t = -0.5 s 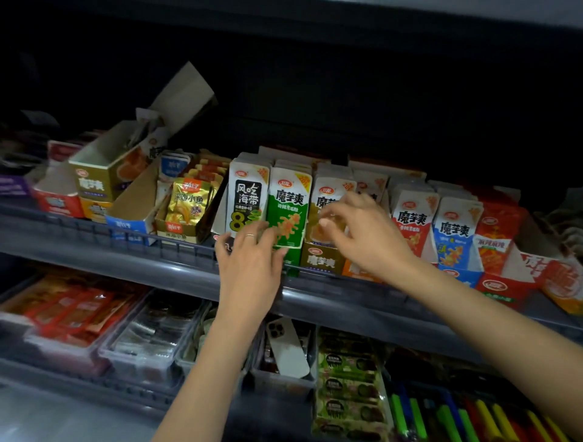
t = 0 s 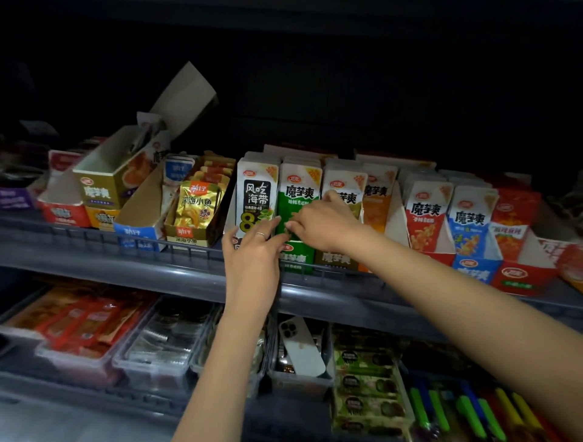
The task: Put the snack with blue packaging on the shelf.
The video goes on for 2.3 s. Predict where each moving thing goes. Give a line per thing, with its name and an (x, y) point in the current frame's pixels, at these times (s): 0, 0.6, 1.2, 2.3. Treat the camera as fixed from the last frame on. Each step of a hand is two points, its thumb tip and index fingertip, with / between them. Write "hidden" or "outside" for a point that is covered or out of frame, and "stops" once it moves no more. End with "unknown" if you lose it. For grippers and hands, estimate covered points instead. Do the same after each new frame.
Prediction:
left hand: (275, 250)/(287, 239) (270, 256)/(287, 235) (261, 244)/(241, 232) (263, 241)/(244, 231)
right hand: (282, 217)/(296, 231) (307, 248)/(301, 224) (253, 212)/(243, 212) (261, 231)/(258, 225)

